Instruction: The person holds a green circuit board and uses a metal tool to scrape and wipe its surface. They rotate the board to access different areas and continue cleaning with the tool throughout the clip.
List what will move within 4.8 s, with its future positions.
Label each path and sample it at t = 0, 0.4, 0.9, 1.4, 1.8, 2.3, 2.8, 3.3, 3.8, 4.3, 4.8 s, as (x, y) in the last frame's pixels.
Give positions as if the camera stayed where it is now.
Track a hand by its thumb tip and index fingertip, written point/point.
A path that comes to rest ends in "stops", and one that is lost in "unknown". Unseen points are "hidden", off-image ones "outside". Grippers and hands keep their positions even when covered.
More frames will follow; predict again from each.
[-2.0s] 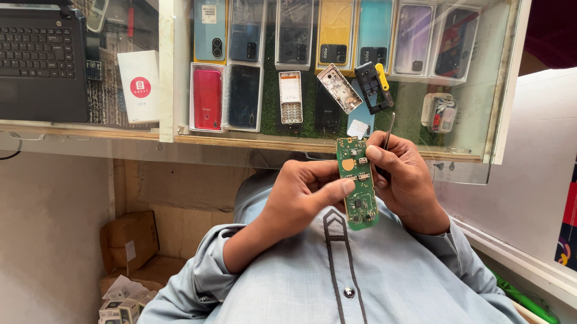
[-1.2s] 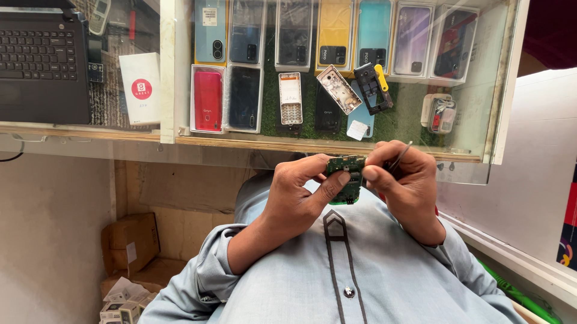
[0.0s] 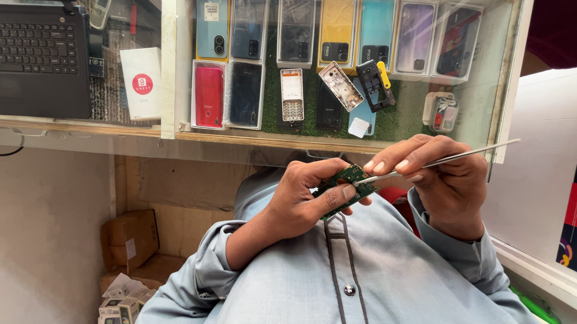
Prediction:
green circuit board: (344, 189) (344, 189) (344, 186) (342, 185) (340, 183) (342, 185) (343, 196) (337, 202) (338, 204) stops
metal tweezers: (437, 162) (436, 158) (434, 169) (433, 182) (430, 188) (432, 168) (418, 141) (402, 141) (413, 146) (414, 151) (417, 152)
left hand: (354, 189)/(365, 184) (357, 189)/(368, 183) (358, 185)/(369, 179) (356, 185)/(367, 177) (354, 182)/(363, 175) (355, 183)/(366, 175) (351, 184)/(368, 181) (344, 180)/(368, 184) (350, 185)/(370, 185) stops
right hand: (417, 170)/(405, 166) (407, 167)/(399, 167) (397, 176)/(393, 172) (386, 180)/(387, 176) (383, 181)/(385, 178) (391, 171)/(391, 168) (396, 155)/(391, 153) (391, 154)/(384, 152) (391, 164)/(386, 159) (392, 171)/(386, 167) (390, 173)/(383, 171)

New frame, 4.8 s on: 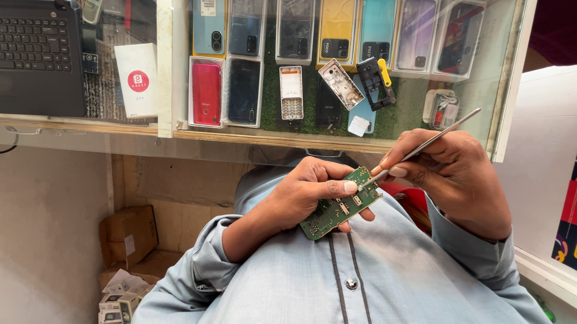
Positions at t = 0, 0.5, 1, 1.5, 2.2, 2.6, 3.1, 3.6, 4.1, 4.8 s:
green circuit board: (341, 203) (341, 202) (343, 202) (348, 197) (345, 197) (343, 193) (344, 197) (344, 195) (340, 190) (339, 188)
metal tweezers: (420, 148) (421, 146) (422, 146) (439, 169) (411, 138) (428, 153) (413, 141) (412, 139) (436, 160) (458, 156)
left hand: (355, 185)/(374, 187) (353, 184)/(372, 187) (356, 184)/(376, 185) (359, 182)/(376, 182) (356, 184)/(371, 184) (354, 178)/(367, 177) (355, 182)/(369, 181) (353, 176)/(370, 177) (346, 171)/(364, 172) (345, 169)/(362, 168)
right hand: (393, 170)/(386, 167) (389, 170)/(383, 166) (390, 168)/(386, 165) (397, 180)/(394, 175) (393, 156)/(385, 152) (394, 167)/(390, 157) (393, 156)/(389, 154) (400, 150)/(393, 147) (411, 172)/(407, 158) (432, 162)/(429, 154)

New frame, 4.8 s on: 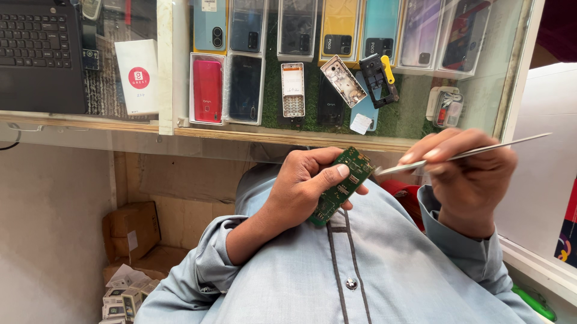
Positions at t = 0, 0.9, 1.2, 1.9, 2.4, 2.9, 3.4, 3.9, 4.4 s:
green circuit board: (340, 186) (314, 164) (327, 170) (343, 191) (359, 209) (362, 208) (363, 212) (356, 213) (343, 197)
metal tweezers: (462, 154) (412, 85) (398, 116) (384, 130) (406, 137) (432, 214) (425, 207) (491, 181) (445, 179)
left hand: (346, 168)/(364, 167) (316, 144)/(330, 140) (330, 150)/(346, 148) (336, 166)/(363, 165) (339, 201)/(381, 174) (346, 208)/(383, 170) (348, 216)/(383, 178) (338, 209)/(380, 184) (324, 175)/(368, 170)
right hand: (435, 161)/(432, 152) (391, 78)/(389, 79) (394, 122)/(384, 119) (367, 147)/(362, 145) (386, 157)/(379, 156) (396, 205)/(379, 174) (389, 197)/(373, 174) (429, 173)/(436, 168) (404, 170)/(408, 164)

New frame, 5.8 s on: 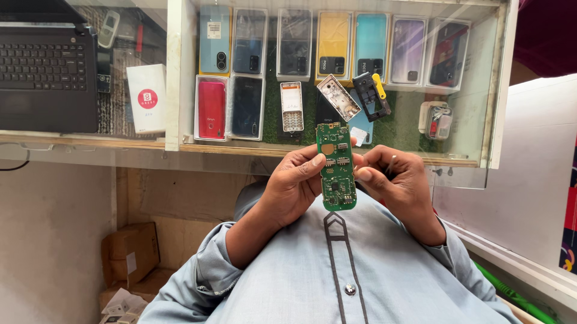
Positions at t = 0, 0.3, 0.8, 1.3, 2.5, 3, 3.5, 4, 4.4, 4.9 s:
green circuit board: (336, 167) (339, 163) (342, 167) (345, 172) (340, 157) (340, 158) (339, 151) (334, 156) (331, 162) (336, 155)
metal tweezers: (388, 169) (384, 165) (385, 167) (389, 164) (393, 160) (390, 161) (381, 170) (363, 179) (359, 188) (369, 180)
left hand: (320, 153)/(349, 139) (326, 157)/(348, 150) (329, 158)/(350, 152) (326, 166)/(352, 140) (319, 150)/(337, 125) (322, 150)/(337, 131) (324, 158)/(337, 147) (323, 164)/(331, 155) (318, 163)/(326, 162) (316, 156)/(332, 151)
right hand: (360, 169)/(359, 171) (358, 170)/(360, 177) (359, 174)/(362, 182) (367, 174)/(367, 186) (375, 170)/(369, 183) (374, 171)/(367, 183) (357, 175)/(355, 183) (344, 178)/(349, 183) (340, 187)/(341, 185) (347, 182)/(351, 184)

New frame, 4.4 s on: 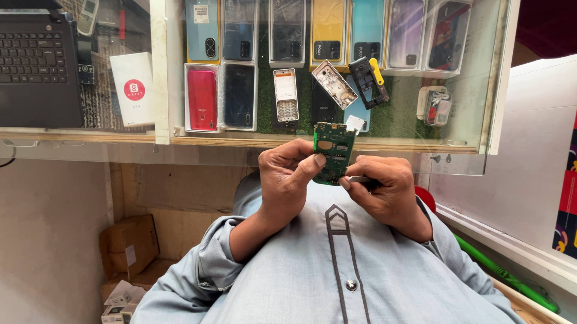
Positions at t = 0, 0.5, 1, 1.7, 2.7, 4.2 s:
green circuit board: (333, 154) (338, 147) (335, 148) (348, 171) (342, 170) (350, 153)
metal tweezers: (362, 181) (372, 172) (372, 171) (395, 147) (384, 134) (401, 145)
left hand: (320, 156)/(328, 154) (318, 149)/(334, 143) (330, 149)/(332, 156) (343, 168)/(344, 174) (334, 157)/(350, 161) (344, 156)/(349, 144)
right hand: (343, 180)/(343, 178) (350, 175)/(354, 177) (349, 178)/(358, 184) (382, 153)/(374, 161) (379, 146)/(363, 150) (388, 151)/(384, 159)

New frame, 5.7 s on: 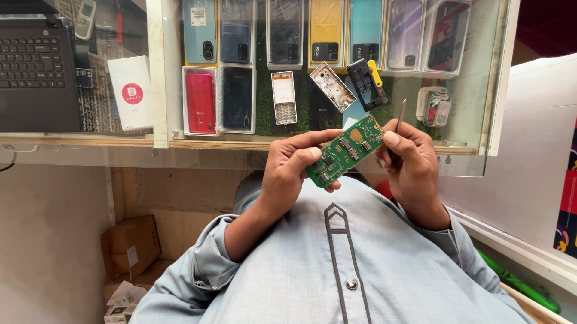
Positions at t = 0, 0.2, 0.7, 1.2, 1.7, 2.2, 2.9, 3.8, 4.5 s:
green circuit board: (345, 151) (350, 155) (351, 132) (347, 133) (350, 139) (349, 140) (347, 144) (335, 143) (341, 160)
metal tweezers: (398, 129) (402, 125) (407, 136) (422, 146) (423, 143) (420, 132) (407, 135) (386, 146) (379, 145)
left hand: (314, 152)/(339, 135) (324, 155)/(346, 137) (314, 134)/(330, 125) (301, 138)/(312, 102) (310, 142)/(317, 108) (304, 140)/(321, 113) (312, 135)/(319, 126) (314, 140)/(325, 132) (321, 147)/(332, 151)
right hand: (392, 134)/(384, 144) (395, 131)/(386, 137) (395, 131)/(393, 138) (396, 139)/(387, 133) (397, 138)/(396, 118) (399, 136)/(387, 123) (408, 137)/(386, 148) (368, 162)/(365, 161) (371, 156)/(362, 165)

